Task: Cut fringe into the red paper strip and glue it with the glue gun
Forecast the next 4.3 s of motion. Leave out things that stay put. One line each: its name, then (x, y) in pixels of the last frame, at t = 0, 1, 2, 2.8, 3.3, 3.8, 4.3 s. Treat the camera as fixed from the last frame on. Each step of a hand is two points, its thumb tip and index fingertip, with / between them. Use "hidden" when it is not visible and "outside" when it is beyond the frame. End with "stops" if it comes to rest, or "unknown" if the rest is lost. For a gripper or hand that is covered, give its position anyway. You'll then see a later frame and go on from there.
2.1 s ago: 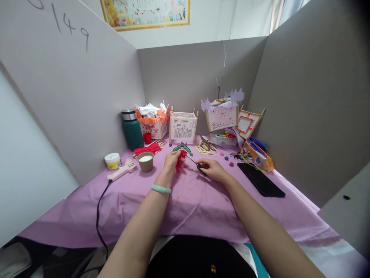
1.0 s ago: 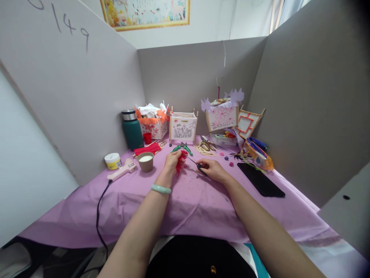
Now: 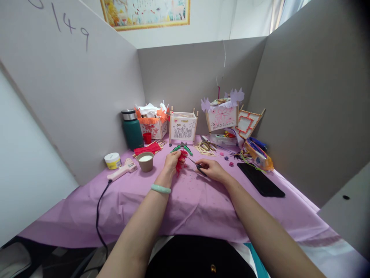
red paper strip: (182, 161) (182, 161) (182, 161) (182, 161) (180, 161) (183, 159) (188, 164)
black-handled scissors: (197, 164) (197, 164) (197, 164) (198, 164) (198, 164) (205, 164) hidden
right hand: (196, 171)/(195, 166) (196, 170)/(195, 166) (196, 170)/(195, 166) (196, 170)/(195, 166) (198, 169)/(196, 165) (205, 159)/(205, 162) (202, 151)/(194, 164)

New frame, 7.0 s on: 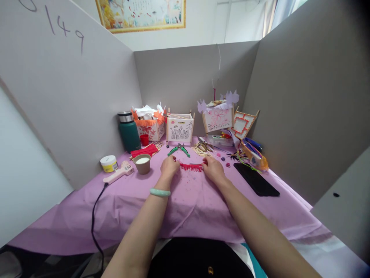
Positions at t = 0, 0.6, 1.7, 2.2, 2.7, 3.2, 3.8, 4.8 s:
red paper strip: (191, 167) (189, 167) (181, 167) (186, 156) (186, 159) (187, 161) (186, 163) (184, 165)
left hand: (178, 162)/(177, 159) (177, 163)/(180, 160) (176, 165)/(177, 165) (178, 152)/(180, 149) (180, 154)/(181, 151) (183, 155)/(181, 154) (186, 156)/(183, 156) (182, 154)/(179, 156)
right hand: (203, 163)/(202, 161) (197, 167)/(192, 166) (187, 165)/(186, 165) (192, 156)/(191, 156) (193, 157)/(191, 159) (193, 157)/(190, 156) (187, 156)/(185, 158) (187, 156)/(187, 161)

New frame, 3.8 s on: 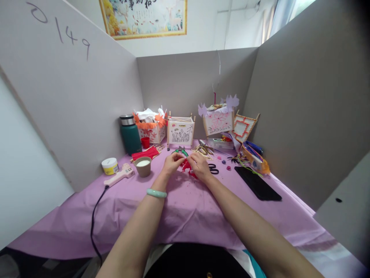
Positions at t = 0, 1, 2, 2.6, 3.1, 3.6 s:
right hand: (187, 159)/(186, 161) (188, 159)/(187, 164) (185, 158)/(185, 161) (184, 175)/(189, 171) (193, 168)/(197, 172) (200, 171)/(201, 175)

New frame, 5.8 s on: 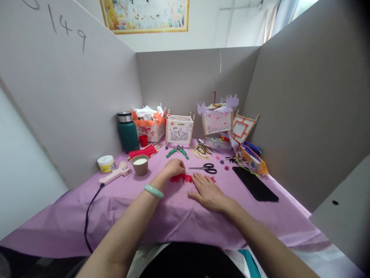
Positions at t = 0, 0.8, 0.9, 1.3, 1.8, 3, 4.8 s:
left hand: (182, 171)/(183, 171) (181, 170)/(183, 171) (180, 172)/(183, 172) (181, 180)/(185, 174) (184, 193)/(185, 178) (214, 193)/(212, 180) unknown

